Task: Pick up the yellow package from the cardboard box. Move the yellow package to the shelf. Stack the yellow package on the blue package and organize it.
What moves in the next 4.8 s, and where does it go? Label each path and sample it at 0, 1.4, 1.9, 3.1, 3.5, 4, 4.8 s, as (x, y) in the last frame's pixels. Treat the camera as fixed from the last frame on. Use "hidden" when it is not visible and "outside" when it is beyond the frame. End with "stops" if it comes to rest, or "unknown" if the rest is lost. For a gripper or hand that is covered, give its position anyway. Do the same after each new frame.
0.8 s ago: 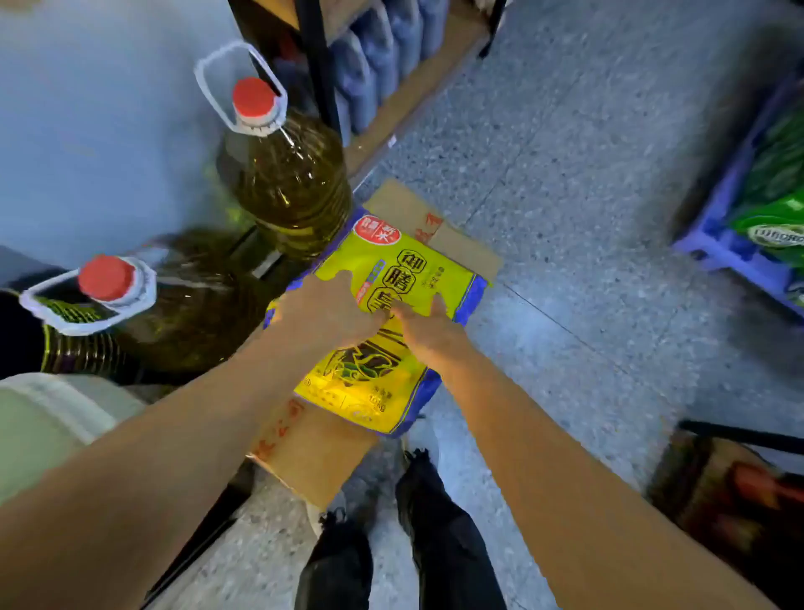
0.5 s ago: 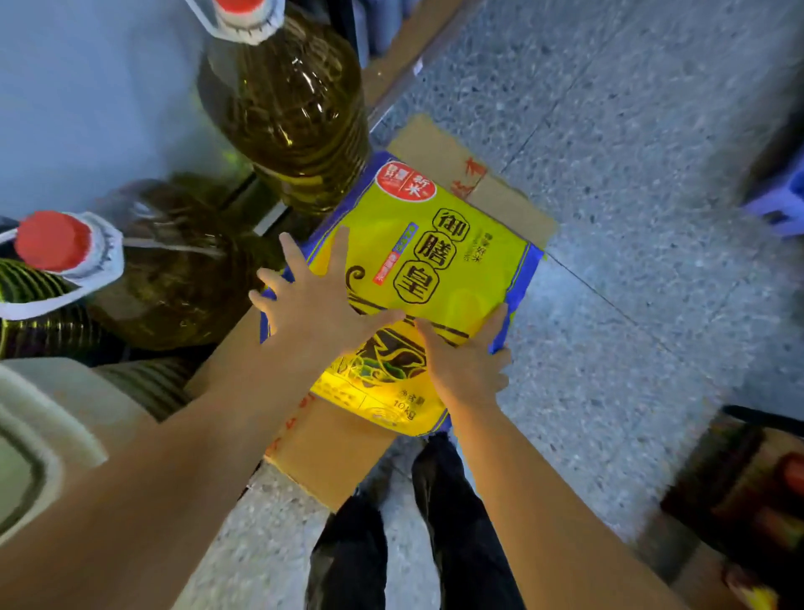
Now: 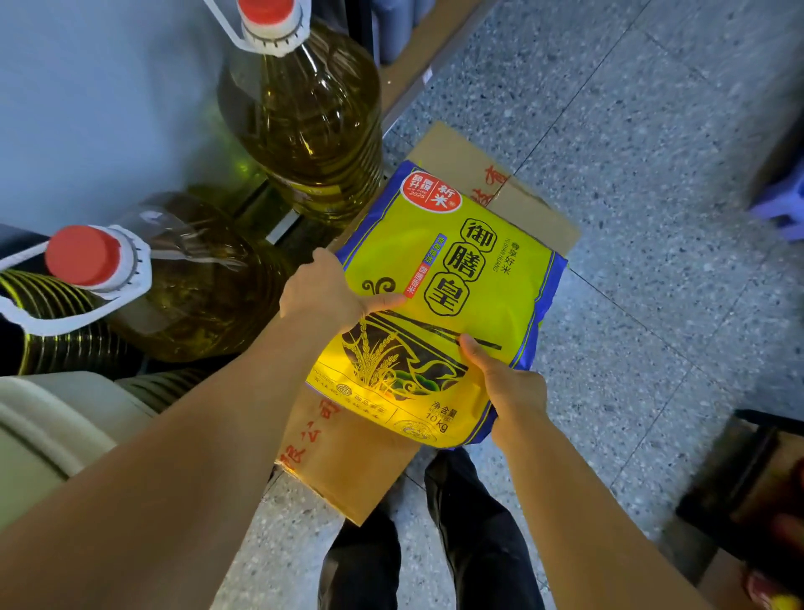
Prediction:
yellow and blue rice bag: (433, 306) outside hidden hidden hidden hidden hidden

